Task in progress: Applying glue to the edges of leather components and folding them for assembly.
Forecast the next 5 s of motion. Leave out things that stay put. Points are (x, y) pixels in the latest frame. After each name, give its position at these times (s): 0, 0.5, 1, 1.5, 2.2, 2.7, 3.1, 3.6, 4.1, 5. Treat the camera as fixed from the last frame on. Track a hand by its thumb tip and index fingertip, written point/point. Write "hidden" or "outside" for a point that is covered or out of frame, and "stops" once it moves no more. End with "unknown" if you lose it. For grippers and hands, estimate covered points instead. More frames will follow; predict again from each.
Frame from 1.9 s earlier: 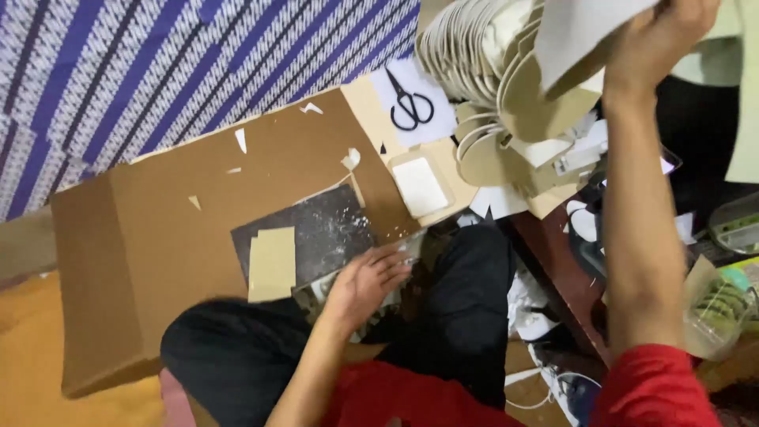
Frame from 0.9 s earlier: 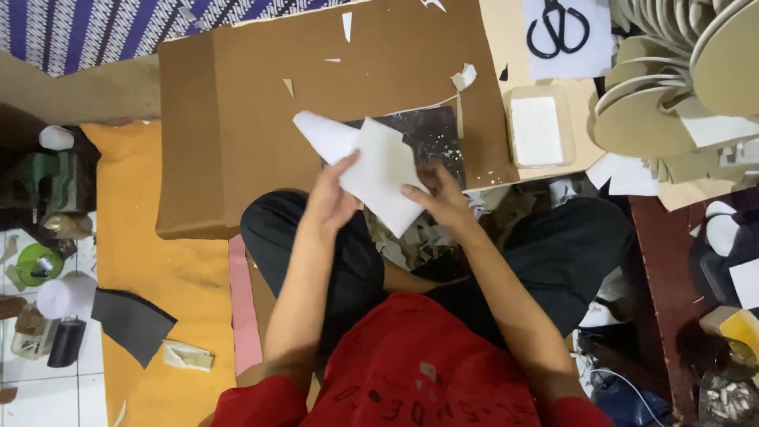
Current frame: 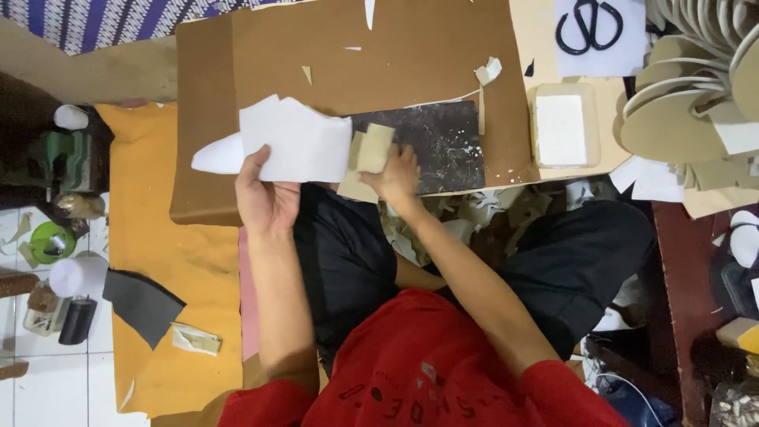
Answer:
white shoe upper with tan lining: (282, 142) (286, 152) (294, 153) (318, 154) (349, 118) (395, 97) (408, 84) stops
tan rectangular scrap used as a glue spreader: (375, 149) (365, 140) (356, 123) (486, 54) (448, 214) (518, 46) (515, 73) (449, 202) (460, 195) (466, 171)
flat tan rectangular piece: (356, 178) (359, 175) (363, 174) (470, 92) (442, 229) (467, 89) (488, 102) stops
left hand: (263, 150)/(260, 132) (263, 160)/(264, 144) (269, 161)/(270, 148) (284, 156)/(290, 145) (360, 122)/(356, 118) (396, 140)/(385, 134) (386, 168)/(387, 161) (447, 182)/(448, 174) (459, 203)/(454, 180) (419, 175)/(435, 178)
right hand: (360, 176)/(393, 146) (369, 166)/(384, 132) (364, 162)/(380, 132) (491, 80)/(494, 90) (464, 227)/(459, 209) (498, 73)/(531, 67) (514, 94)/(539, 83) (454, 226)/(444, 214) (461, 195)/(477, 185) (472, 181)/(470, 180)

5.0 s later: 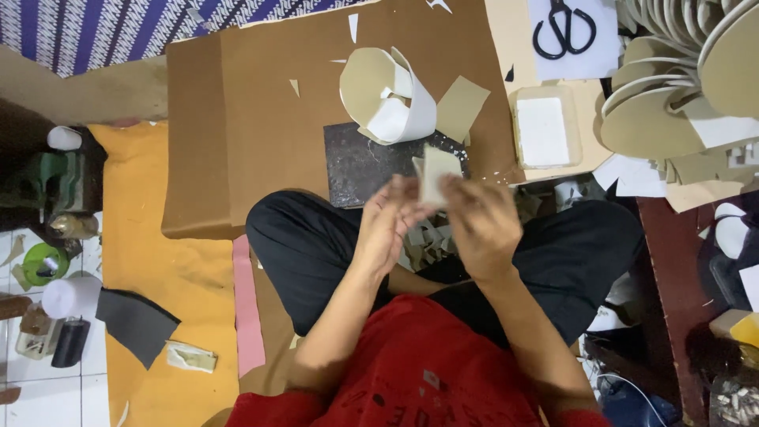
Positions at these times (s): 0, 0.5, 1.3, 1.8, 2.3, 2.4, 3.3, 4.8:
white shoe upper with tan lining: (388, 96) (388, 96) (388, 96) (386, 104) (372, 146) (377, 160) (410, 157) (410, 153)
tan rectangular scrap used as a glue spreader: (438, 176) (415, 202) (432, 204) (489, 109) (527, 57) (510, 55) (466, 140) (475, 142)
flat tan rectangular piece: (461, 108) (461, 108) (461, 108) (461, 108) (484, 80) stops
left hand: (398, 183)/(415, 184) (424, 194)/(424, 192) (437, 209)/(428, 189) (425, 91)/(402, 96) (368, 172)/(368, 163) (373, 182)/(374, 168) (412, 139)/(391, 139) (402, 107)/(357, 104)
right hand: (447, 185)/(443, 184) (424, 218)/(420, 216) (435, 220)/(434, 180) (455, 124)/(488, 94) (471, 101)/(530, 50) (450, 86)/(516, 43) (427, 169)/(470, 134) (439, 171)/(482, 131)

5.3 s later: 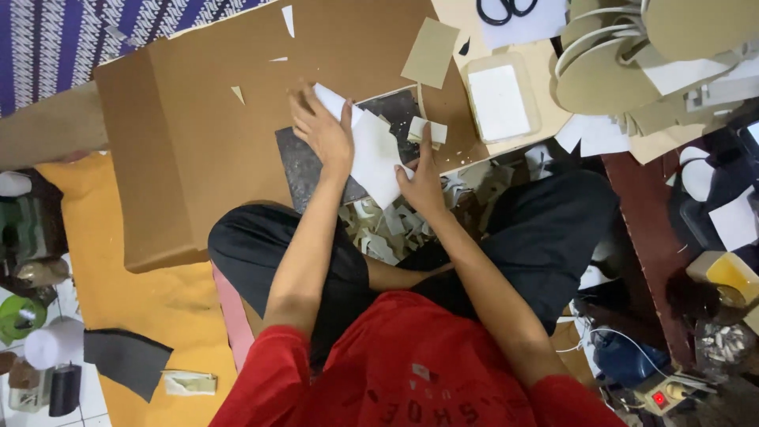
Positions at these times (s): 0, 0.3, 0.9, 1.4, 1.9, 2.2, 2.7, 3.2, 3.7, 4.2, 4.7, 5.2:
white shoe upper with tan lining: (368, 148) (356, 133) (363, 141) (367, 139) (377, 131) (378, 136) (381, 138) (377, 133) (378, 133) (378, 131) (379, 131) (368, 121)
tan rectangular scrap used as a glue spreader: (427, 132) (428, 131) (400, 169) (402, 164) (410, 157) (410, 157) (469, 113) (505, 89) (516, 76) (501, 112) (494, 116) (380, 135)
left hand: (352, 100)/(306, 84) (397, 151)/(390, 121) (370, 148)/(389, 126) (365, 135)/(331, 129) (373, 125)/(352, 114) (372, 129)/(334, 107) (403, 147)/(398, 119) (426, 171)/(409, 126) (426, 171)/(391, 130) (401, 176)/(383, 150) (405, 181)/(391, 168) (400, 186)/(388, 166)
right hand: (399, 167)/(428, 126) (400, 160)/(433, 122) (391, 169)/(403, 168) (393, 169)/(402, 164) (404, 165)/(414, 160) (404, 165)/(414, 156) (472, 111)/(483, 104) (506, 94)/(513, 88) (518, 77)/(529, 74) (501, 114)/(511, 107) (494, 124)/(506, 116) (376, 141)/(385, 133)

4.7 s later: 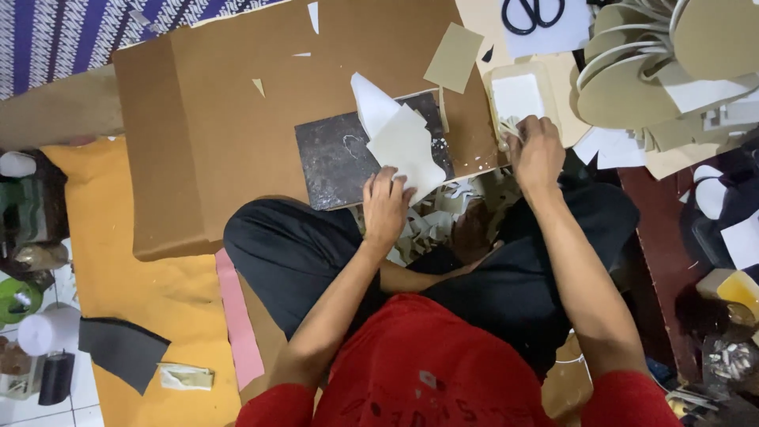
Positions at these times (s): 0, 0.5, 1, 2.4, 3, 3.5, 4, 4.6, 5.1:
tan rectangular scrap used as a glue spreader: (510, 130) (395, 143) (422, 100) (414, 192) (403, 161) (395, 140) (440, 104) (442, 182) (433, 188)
left hand: (418, 190)/(404, 176) (412, 194)/(401, 173) (412, 195)/(401, 175) (407, 196)/(396, 183) (407, 196)/(395, 186) (409, 197)/(396, 187) (409, 197)/(397, 187) (406, 195)/(395, 183) (414, 194)/(401, 204)
right hand: (510, 138)/(522, 131) (391, 148)/(400, 141) (418, 100)/(428, 98) (421, 199)/(427, 193) (422, 140)/(426, 131) (394, 142)/(398, 136) (441, 105)/(447, 102) (437, 183)/(446, 178) (430, 190)/(435, 179)

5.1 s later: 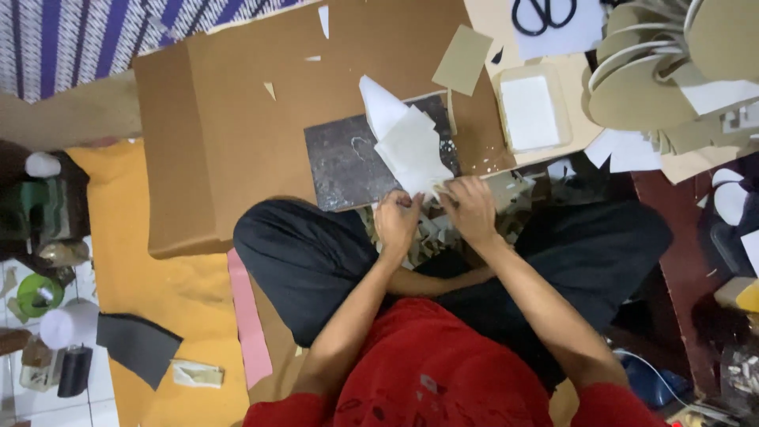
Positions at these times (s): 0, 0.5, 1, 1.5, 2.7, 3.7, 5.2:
white shoe upper with tan lining: (406, 139) (401, 141) (408, 145) (417, 162) (427, 170) (422, 165) (423, 161)
tan rectangular scrap used as a glue spreader: (441, 191) (484, 160) (462, 182) (429, 146) (410, 113) (423, 113) (442, 123)
left hand: (422, 196)/(409, 206) (431, 221)/(418, 181) (390, 140)/(380, 120) (387, 151)/(355, 124) (400, 156)/(385, 129) (394, 153)/(370, 125) (420, 192)/(389, 138)
right hand: (438, 192)/(443, 182) (484, 158)/(489, 158) (461, 178)/(467, 170) (430, 146)/(439, 143) (411, 114)/(416, 108) (424, 120)/(432, 115) (447, 127)/(447, 119)

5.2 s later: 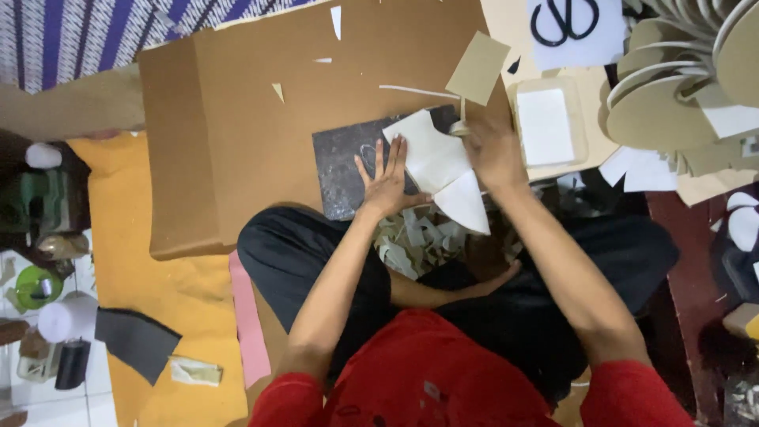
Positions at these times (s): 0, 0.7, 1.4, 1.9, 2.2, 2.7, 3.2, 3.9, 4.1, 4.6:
white shoe upper with tan lining: (438, 166) (435, 169) (438, 163) (434, 166) (437, 172) (437, 166) (434, 167) (440, 174) (433, 172) (391, 144)
tan rectangular scrap used as a glue spreader: (459, 129) (429, 109) (419, 197) (465, 140) (418, 131) (435, 109) (466, 149) (419, 133) (412, 131) (421, 211)
left hand: (433, 198)/(403, 141) (432, 205)/(395, 145) (390, 169)/(394, 149) (422, 174)/(396, 145) (425, 178)/(397, 150) (425, 176)/(396, 148) (421, 174)/(393, 145) (417, 165)/(384, 142) (381, 150)/(368, 149) (378, 171)/(388, 171)
right hand: (465, 133)/(465, 125) (431, 115)/(435, 113) (432, 185)/(420, 193) (469, 142)/(468, 131) (416, 137)/(415, 133) (439, 116)/(438, 105) (468, 152)/(470, 141) (421, 131)/(424, 124) (418, 130)/(419, 123) (435, 202)/(422, 201)

